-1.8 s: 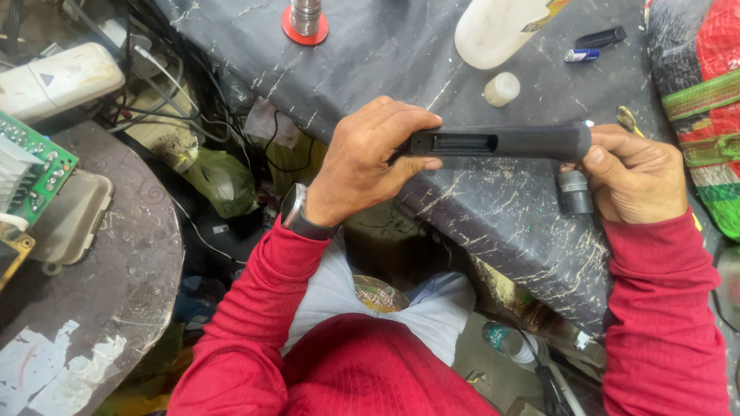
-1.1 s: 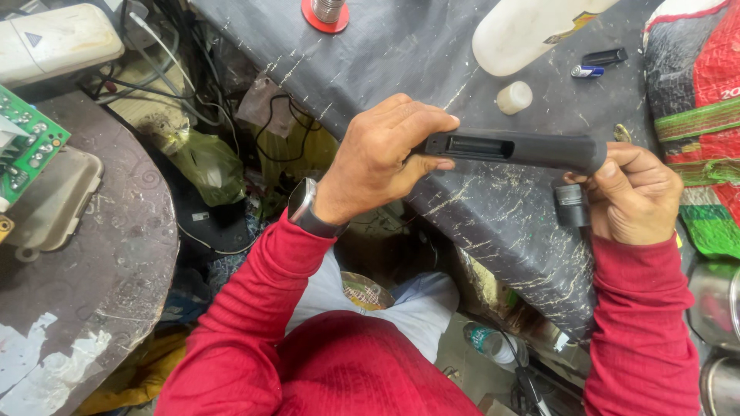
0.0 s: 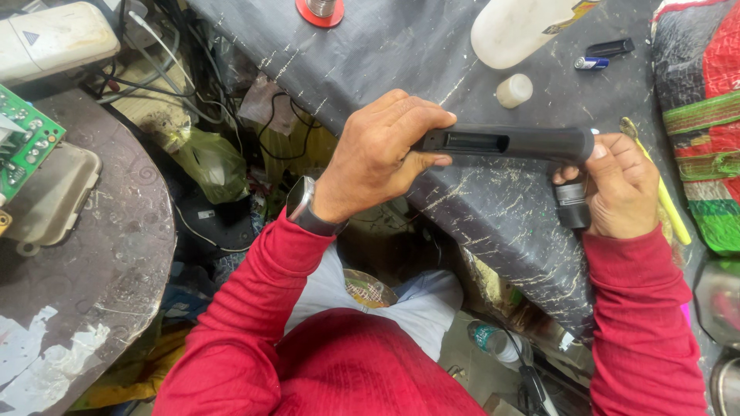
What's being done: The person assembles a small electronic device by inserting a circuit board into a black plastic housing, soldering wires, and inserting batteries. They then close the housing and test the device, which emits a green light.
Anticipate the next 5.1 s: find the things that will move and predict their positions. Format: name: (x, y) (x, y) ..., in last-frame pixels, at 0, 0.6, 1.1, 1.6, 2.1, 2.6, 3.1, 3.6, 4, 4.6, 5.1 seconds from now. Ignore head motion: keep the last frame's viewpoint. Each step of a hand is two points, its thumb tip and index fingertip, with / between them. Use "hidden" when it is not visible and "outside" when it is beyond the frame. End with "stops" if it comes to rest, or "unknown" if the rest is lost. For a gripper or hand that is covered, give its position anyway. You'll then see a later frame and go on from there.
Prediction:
black microphone housing: (497, 143) (498, 143) (494, 142) (490, 139) (489, 151) (502, 187) (517, 182) (510, 159) (510, 158) (509, 155) (504, 161)
round yellow flux tin: hidden hidden hidden hidden (690, 221) (690, 221) (690, 221) (690, 232) outside (635, 185) (635, 185)
left hand: (447, 162)/(444, 119) (445, 160)/(444, 116) (442, 161)/(442, 118) (443, 158)/(444, 117) (443, 159)/(453, 116) (452, 199)/(460, 156) (472, 189)/(487, 147) (467, 176)/(483, 124) (466, 173)/(478, 122) (462, 166)/(476, 117) (449, 170)/(454, 126)
right hand: (594, 144)/(580, 146) (593, 144)/(581, 149) (590, 146)/(576, 151) (603, 140)/(583, 143) outside/(730, 136) (636, 148)/(637, 155) outside (640, 251)/(698, 205) (686, 248)/outside (646, 238)/(647, 236) (668, 234)/(675, 237)

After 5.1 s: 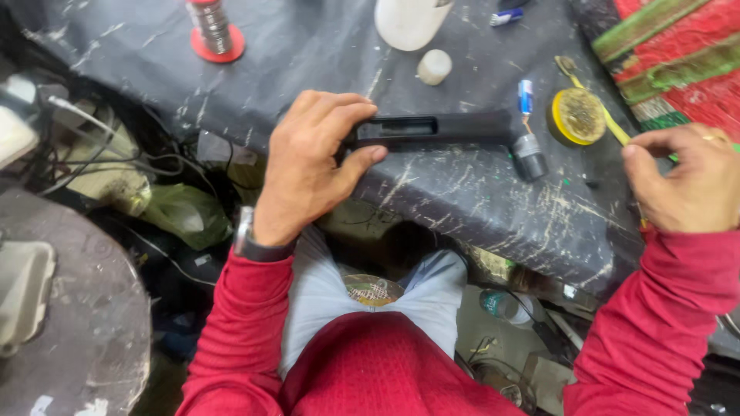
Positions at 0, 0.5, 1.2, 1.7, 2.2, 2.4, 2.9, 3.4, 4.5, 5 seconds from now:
black microphone housing: (428, 129) (403, 140) (384, 136) (371, 137) (363, 139) (361, 138) (416, 132) (357, 117) (429, 123) (475, 141)
green-handled screwdriver: hidden hidden hidden hidden hidden hidden hidden hidden (675, 253) outside
left hand: (380, 153)/(368, 109) (383, 165)/(369, 125) (383, 165)/(361, 121) (388, 161)/(325, 49) (385, 166)/(327, 54) (383, 168)/(329, 55) (380, 160)/(359, 113) (309, 158)/(278, 146) (381, 150)/(361, 127) (425, 154)/(410, 132)
right hand: (626, 157)/(634, 158) (422, 147)/(424, 139) (392, 138)/(389, 129) (389, 140)/(387, 134) (381, 143)/(375, 133) (383, 144)/(375, 133) (454, 127)/(458, 106) (685, 178)/(692, 178) (698, 277)/(698, 274) outside

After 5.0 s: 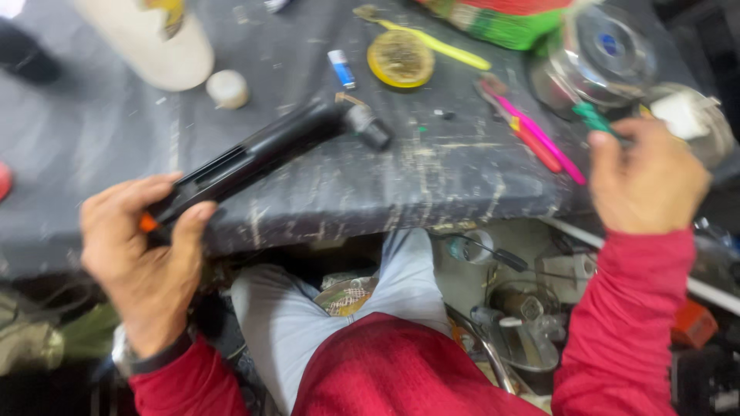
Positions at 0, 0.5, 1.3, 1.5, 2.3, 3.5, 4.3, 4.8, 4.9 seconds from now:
black microphone housing: (249, 162) (214, 187) (163, 196) (164, 195) (164, 198) (141, 210) (134, 221) (195, 182) (196, 182)
green-handled screwdriver: (594, 119) (464, 126) (147, 143) (147, 142) (124, 182) (119, 174) (125, 172) (296, 113) (283, 150)
left hand: (206, 208)/(165, 203) (204, 220)/(148, 205) (176, 227)/(123, 221) (177, 225)/(125, 222) (180, 221)/(114, 208) (167, 221)/(115, 196) (168, 216)/(114, 193) (188, 219)/(134, 196) (188, 217)/(132, 195)

